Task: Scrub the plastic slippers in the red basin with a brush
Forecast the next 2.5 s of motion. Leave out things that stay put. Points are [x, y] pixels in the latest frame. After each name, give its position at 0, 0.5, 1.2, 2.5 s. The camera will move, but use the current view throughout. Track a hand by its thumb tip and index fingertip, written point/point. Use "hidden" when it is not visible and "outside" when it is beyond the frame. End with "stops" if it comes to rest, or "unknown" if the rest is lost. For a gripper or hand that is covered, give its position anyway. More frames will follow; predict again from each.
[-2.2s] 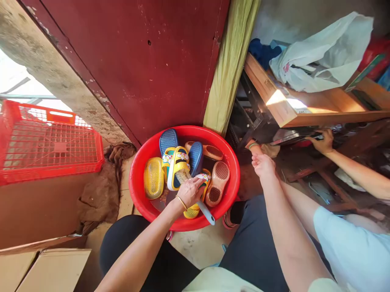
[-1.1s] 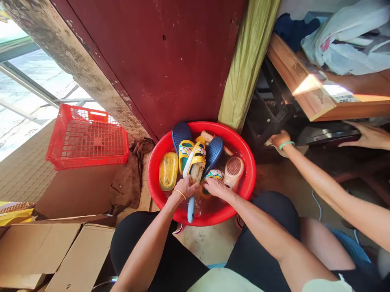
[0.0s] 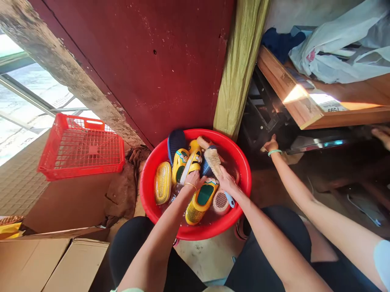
scrub brush with light blue handle: [219, 175] [204, 178] [198, 172] [224, 161]
yellow slide with white-edged sole: [191, 167] [183, 168] hidden [197, 168]
blue slide slipper: [208, 163] [208, 163] [188, 175] [175, 171]
left hand: [205, 176]/[199, 174] [190, 176]/[191, 173] [185, 176]/[183, 172] [171, 178]/[163, 169]
right hand: [218, 173]/[218, 164] [205, 186]/[202, 171] [202, 183]/[198, 168] [222, 164]/[224, 154]

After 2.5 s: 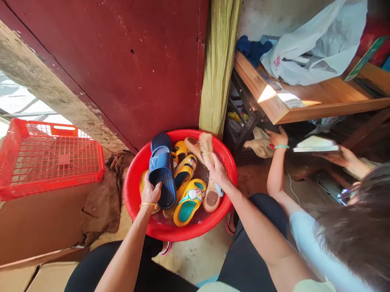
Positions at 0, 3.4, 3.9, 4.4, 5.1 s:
scrub brush with light blue handle: [210, 161] [208, 170] [207, 173] [205, 175] [200, 178]
tan plastic slipper: [195, 149] [197, 150] [188, 175] [188, 176] [183, 179]
left hand: [159, 184]/[150, 176] [199, 159]/[194, 155] [191, 177]/[185, 178] [190, 180]/[186, 177] [185, 183]/[182, 180]
right hand: [208, 165]/[210, 156] [206, 170]/[205, 159] [209, 178]/[207, 171] unknown

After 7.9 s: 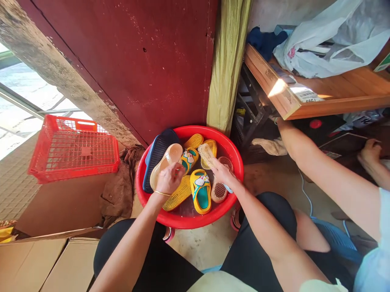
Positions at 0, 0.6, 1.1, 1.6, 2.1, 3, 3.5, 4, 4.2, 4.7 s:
yellow slide with white-edged sole: [188, 161] [188, 161] [188, 161] hidden hidden [203, 172] [197, 169] [193, 172] [190, 182] [193, 183]
tan plastic slipper: [166, 166] [175, 168] stops
yellow clog with teal insole: [209, 152] [209, 152] [214, 147] [213, 152] [198, 158] stops
left hand: [184, 171]/[185, 170] [199, 189]/[198, 175] [208, 158]/[202, 162] [209, 157]/[208, 159] [193, 158]/[196, 163] [203, 188]/[201, 177] [198, 172]/[196, 170] [191, 181]/[186, 181] [194, 182]/[186, 188] [196, 182]/[190, 185]

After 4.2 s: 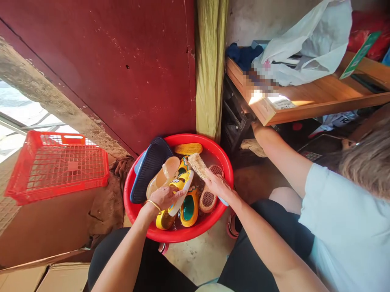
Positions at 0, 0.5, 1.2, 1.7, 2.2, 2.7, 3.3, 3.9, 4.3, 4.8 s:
scrub brush with light blue handle: [205, 176] [206, 176] [206, 175] [209, 177] [210, 180] [208, 182] [214, 178] [218, 174] stops
yellow slide with white-edged sole: [180, 192] [185, 194] [186, 193] [189, 188] [187, 190] [185, 192] [179, 192] [176, 201] stops
tan plastic slipper: [211, 189] [211, 189] [211, 189] [211, 189] [211, 189] [211, 189] [211, 189] [211, 189] [211, 184] [198, 170]
left hand: [184, 192]/[176, 199] [186, 192]/[180, 195] [186, 195]/[181, 196] [189, 192]/[185, 193] [190, 192]/[185, 192] [189, 194]/[185, 193] [195, 193]/[192, 179] [209, 178]/[204, 176] [216, 179]/[213, 180] [205, 171]/[201, 166]
right hand: [206, 180]/[204, 169] [206, 180]/[204, 169] [206, 179]/[205, 168] [209, 179]/[208, 170] [208, 182]/[209, 173] [206, 184]/[207, 174] [210, 180]/[212, 171] [218, 177]/[216, 165] [217, 177]/[217, 166] [218, 174]/[220, 164]

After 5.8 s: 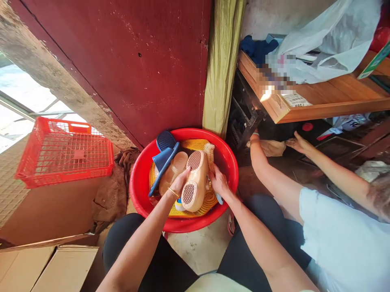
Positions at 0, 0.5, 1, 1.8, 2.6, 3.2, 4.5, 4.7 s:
scrub brush with light blue handle: [213, 170] [213, 170] [215, 170] [212, 170] [220, 164] [219, 165] [215, 167] [215, 167]
tan plastic slipper: [194, 181] [198, 176] [200, 178] hidden [187, 188] [183, 187] stops
left hand: [191, 166]/[200, 171] [195, 172]/[197, 173] [198, 173]/[198, 173] unknown
right hand: [210, 172]/[210, 163] [212, 173]/[213, 163] [213, 173]/[214, 164] [212, 172]/[211, 163] [217, 165]/[221, 157] [215, 166]/[219, 159] [211, 168]/[215, 161] [212, 167]/[215, 160]

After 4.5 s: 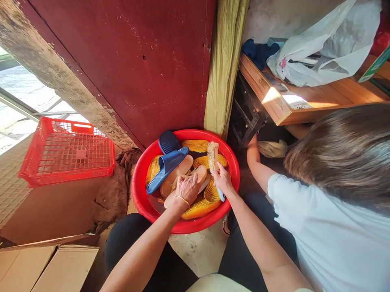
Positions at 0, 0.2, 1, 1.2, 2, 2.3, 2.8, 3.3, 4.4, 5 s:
scrub brush with light blue handle: [216, 169] [216, 169] [212, 168] [212, 170] [215, 172] [225, 167] [217, 162] [214, 175] [206, 184] [213, 179]
tan plastic slipper: [186, 187] [186, 187] [186, 187] [185, 178] [181, 193] stops
yellow clog with teal insole: [204, 163] [204, 163] [204, 163] [204, 163] [204, 163] [211, 154] [206, 149] [163, 157] hidden [154, 173]
right hand: [213, 169]/[216, 163] [213, 169]/[216, 162] [210, 172]/[213, 162] [213, 176]/[215, 164] [215, 176]/[214, 165] [223, 167]/[225, 158] [217, 168]/[218, 156] [215, 178]/[215, 165] [206, 185]/[208, 172] [213, 182]/[215, 171]

